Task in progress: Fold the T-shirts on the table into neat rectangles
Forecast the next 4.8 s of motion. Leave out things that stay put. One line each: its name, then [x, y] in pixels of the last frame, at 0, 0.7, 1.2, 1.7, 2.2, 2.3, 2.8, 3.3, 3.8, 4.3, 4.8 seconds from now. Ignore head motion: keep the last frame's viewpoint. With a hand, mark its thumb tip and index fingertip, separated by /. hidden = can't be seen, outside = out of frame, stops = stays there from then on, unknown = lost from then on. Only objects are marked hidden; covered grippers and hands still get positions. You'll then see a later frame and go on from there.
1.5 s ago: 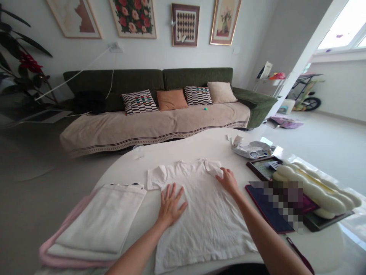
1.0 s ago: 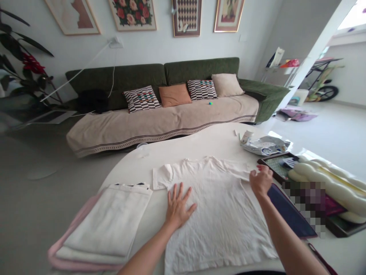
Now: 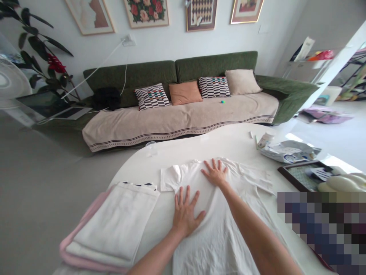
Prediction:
white T-shirt with colorful print: [217, 210] [222, 219] [226, 226] [228, 233] [228, 230] [227, 228] [216, 218] [221, 220] [222, 222] [234, 225] [237, 225]
right hand: [203, 170]/[206, 162] [249, 225]/[254, 208] outside outside [250, 259]/[248, 232] [259, 257]/[258, 233] [241, 202]/[242, 189] outside/[172, 267] outside/[184, 272] outside/[217, 265] outside/[216, 267]

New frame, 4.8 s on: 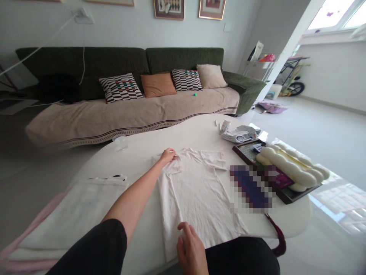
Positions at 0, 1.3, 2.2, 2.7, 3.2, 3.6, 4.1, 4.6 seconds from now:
white T-shirt with colorful print: [197, 196] [194, 197] [195, 203] [178, 202] [178, 204] [175, 204] [175, 200] [173, 200]
left hand: [175, 153]/[175, 151] [177, 169]/[177, 159] [216, 160]/[216, 160] [167, 164]/[165, 158] [164, 166]/[164, 155] [192, 167]/[191, 158] [194, 163]/[189, 152] [168, 273]/[176, 239]
right hand: [183, 239]/[177, 231] [156, 235]/[160, 211] [231, 224]/[232, 228] [204, 249]/[190, 235] [196, 261]/[190, 239] [192, 218]/[188, 201] [190, 222]/[188, 202] [189, 222]/[187, 203]

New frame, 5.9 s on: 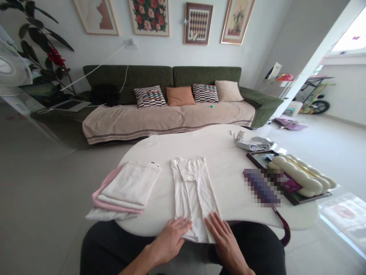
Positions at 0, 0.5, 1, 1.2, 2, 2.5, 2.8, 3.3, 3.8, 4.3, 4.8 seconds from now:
white T-shirt with colorful print: [193, 195] [194, 184] [192, 180] [192, 180] [191, 179] [189, 180] [189, 181] [193, 201] [192, 201] [192, 163] [197, 190]
left hand: [181, 241]/[194, 224] [180, 192]/[184, 194] [178, 166]/[179, 165] [178, 165]/[177, 163] [184, 172]/[184, 164] [186, 178]/[181, 167] [186, 181]/[180, 169] [178, 209]/[177, 195] [159, 214]/[166, 220] [181, 174]/[178, 167] [182, 187]/[181, 178]
right hand: [222, 238]/[206, 220] [217, 192]/[211, 190] [205, 166]/[202, 165] [203, 163]/[201, 161] [194, 173]/[197, 164] [194, 173]/[200, 163] [191, 180]/[196, 168] [189, 233]/[187, 203] [187, 211]/[181, 206] [209, 168]/[208, 165] [219, 193]/[215, 189]

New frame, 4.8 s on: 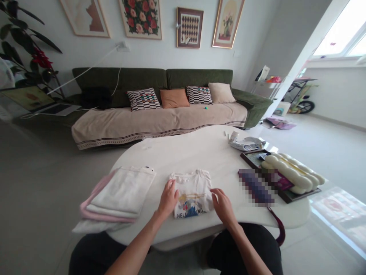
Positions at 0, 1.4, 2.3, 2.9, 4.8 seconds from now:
white T-shirt with colorful print: [192, 194] [215, 158] [221, 151] stops
white number 7 T-shirt: [126, 191] [126, 191] [126, 191] [125, 190] [190, 245]
left hand: [176, 191]/[175, 182] [173, 187]/[175, 177] [173, 186]/[175, 177] [144, 176]/[150, 171] [136, 222]/[149, 210]
right hand: [214, 195]/[210, 192] [205, 160]/[209, 153] [203, 169]/[206, 162] [193, 223]/[194, 207] unknown

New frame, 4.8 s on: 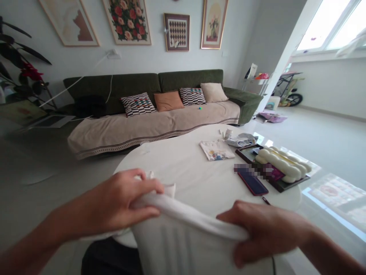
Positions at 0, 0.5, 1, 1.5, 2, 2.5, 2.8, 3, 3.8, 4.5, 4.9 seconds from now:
white number 7 T-shirt: [192, 237] [193, 134] [190, 188] stops
left hand: [141, 219]/[152, 208] [147, 136]/[145, 135] [172, 232]/[176, 226] [180, 185]/[177, 175] unknown

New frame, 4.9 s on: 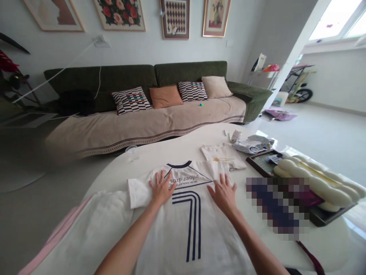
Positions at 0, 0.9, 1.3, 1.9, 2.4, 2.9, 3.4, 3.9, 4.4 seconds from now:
white number 7 T-shirt: [188, 215] [187, 213] [185, 219] [190, 225] [190, 218] [191, 218] [200, 216] [204, 214] [204, 214]
left hand: [175, 184]/[170, 173] [172, 227]/[172, 208] outside/[170, 252] unknown
right hand: [207, 186]/[209, 180] [201, 217]/[202, 200] [223, 244]/[223, 221] outside outside outside outside/[195, 273] [202, 274]/[201, 258] outside/[186, 247]

